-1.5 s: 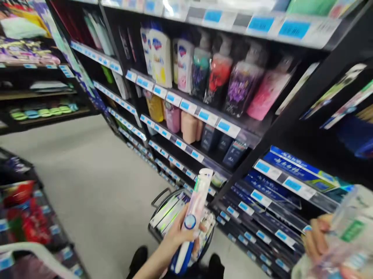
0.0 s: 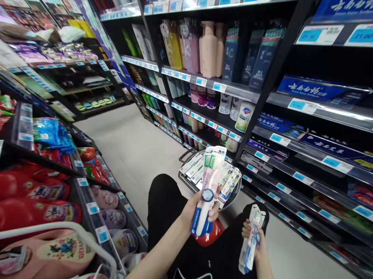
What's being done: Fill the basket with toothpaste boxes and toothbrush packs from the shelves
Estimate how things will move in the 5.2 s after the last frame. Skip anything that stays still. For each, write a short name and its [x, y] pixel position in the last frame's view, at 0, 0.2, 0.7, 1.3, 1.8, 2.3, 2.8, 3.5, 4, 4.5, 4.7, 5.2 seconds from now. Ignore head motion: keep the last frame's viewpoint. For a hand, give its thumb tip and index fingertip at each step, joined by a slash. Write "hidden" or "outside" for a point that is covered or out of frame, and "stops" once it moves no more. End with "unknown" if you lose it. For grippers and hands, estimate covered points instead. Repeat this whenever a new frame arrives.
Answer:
pink toothbrush packs with blue ends: [207, 192] [206, 197] [220, 175] [222, 172] [221, 172] [221, 172] [222, 172] [222, 172] [222, 172] [222, 172] [222, 172] hidden
bunch of white and blue toothbrush packs: [252, 239] [251, 238] [247, 228] [249, 222] [249, 222] [249, 223] [249, 224] [249, 222] [249, 223] stops
single pink toothbrush pack with green label: hidden hidden hidden hidden hidden hidden [217, 166] [216, 167] [216, 168] [215, 166] [217, 163] [236, 162]
left hand: [204, 191]/[219, 190] [201, 193]/[214, 195] [222, 182]/[217, 176] [225, 180]/[220, 176] [225, 180]/[219, 175] [223, 180]/[218, 175] [220, 170]/[217, 169] [221, 176]/[218, 172] [220, 176]/[217, 173] [214, 162]/[215, 167] [218, 157]/[221, 166] [234, 156]/[242, 166]
right hand: [255, 225]/[249, 222] [255, 226]/[248, 221] [251, 217]/[245, 214] [252, 215]/[244, 212] [253, 214]/[245, 211] [253, 215]/[245, 211] [253, 216]/[245, 212] [253, 216]/[245, 211] [252, 216]/[244, 211] [253, 216]/[245, 211] [252, 217]/[244, 212] [250, 217]/[242, 212]

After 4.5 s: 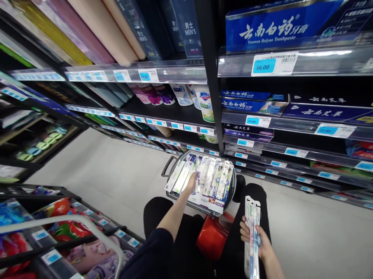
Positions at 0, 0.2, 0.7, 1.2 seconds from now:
single pink toothbrush pack with green label: [200, 174] [199, 174] [208, 190] [209, 189]
left hand: [197, 170]/[200, 174] [197, 168]/[205, 175] [203, 181]/[217, 193] [211, 207]/[210, 183]

